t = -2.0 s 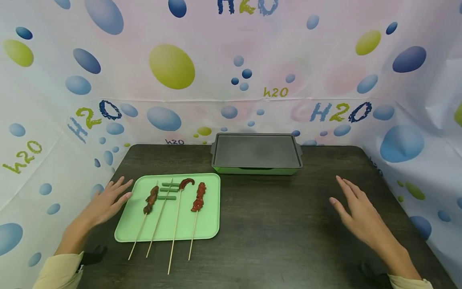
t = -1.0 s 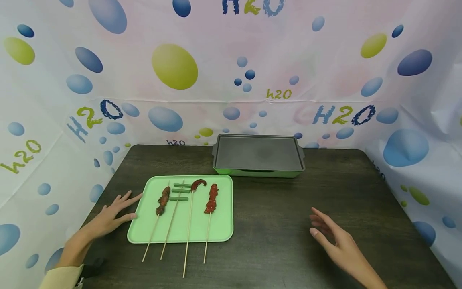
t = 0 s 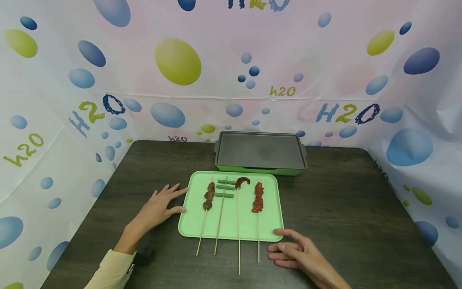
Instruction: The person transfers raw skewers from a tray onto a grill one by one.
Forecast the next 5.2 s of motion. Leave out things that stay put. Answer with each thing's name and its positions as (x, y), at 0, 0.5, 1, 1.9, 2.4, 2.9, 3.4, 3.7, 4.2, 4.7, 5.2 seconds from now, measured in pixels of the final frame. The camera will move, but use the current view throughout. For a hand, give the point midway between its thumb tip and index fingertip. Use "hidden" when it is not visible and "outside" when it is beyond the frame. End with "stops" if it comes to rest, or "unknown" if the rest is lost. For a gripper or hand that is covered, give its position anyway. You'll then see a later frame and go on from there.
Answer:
light green tray: (232, 206) (245, 205) (259, 205) stops
red meat skewer: (258, 212) (258, 212) (258, 212) (282, 207) (267, 195) (249, 179) (239, 158) (236, 156) stops
right hand: (276, 238) (282, 237) (288, 239) (286, 238) (270, 223) (249, 204) (238, 180) (235, 174) (233, 171) (238, 172) (256, 184)

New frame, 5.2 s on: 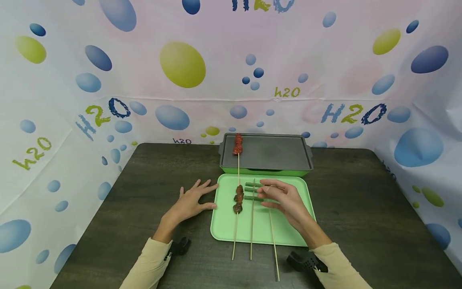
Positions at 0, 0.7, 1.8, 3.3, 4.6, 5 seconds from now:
octopus tentacle skewer: (271, 218) (271, 218) (270, 215) (262, 182) (252, 166) (252, 165)
right hand: (262, 185) (283, 224) (272, 241) (263, 203) (251, 179) (258, 189)

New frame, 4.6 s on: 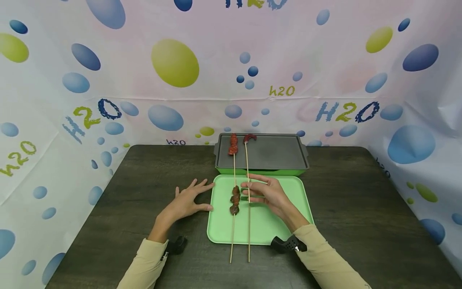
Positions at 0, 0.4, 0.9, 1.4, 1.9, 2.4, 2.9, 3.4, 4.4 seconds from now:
green bean skewer: (250, 206) (250, 206) (250, 206) (250, 206) (250, 205) (255, 203) (266, 200) (270, 199) (274, 165)
right hand: (247, 179) (255, 189) (259, 209) (257, 213) (255, 212) (255, 211) (265, 210) (271, 211) (276, 178)

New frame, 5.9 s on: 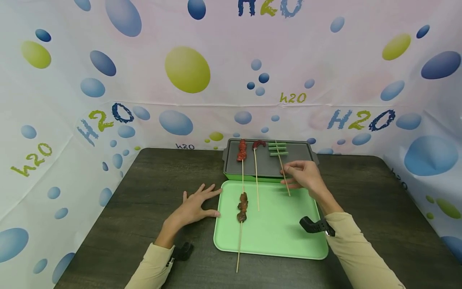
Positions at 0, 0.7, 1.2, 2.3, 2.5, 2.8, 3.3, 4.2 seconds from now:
brown meat skewer: (241, 222) (241, 222) (241, 222) (243, 218) (245, 217) (256, 219) (271, 218) (305, 184)
right hand: (284, 167) (297, 182) (289, 224) (245, 240) (245, 239) (253, 246) (272, 247) (307, 207)

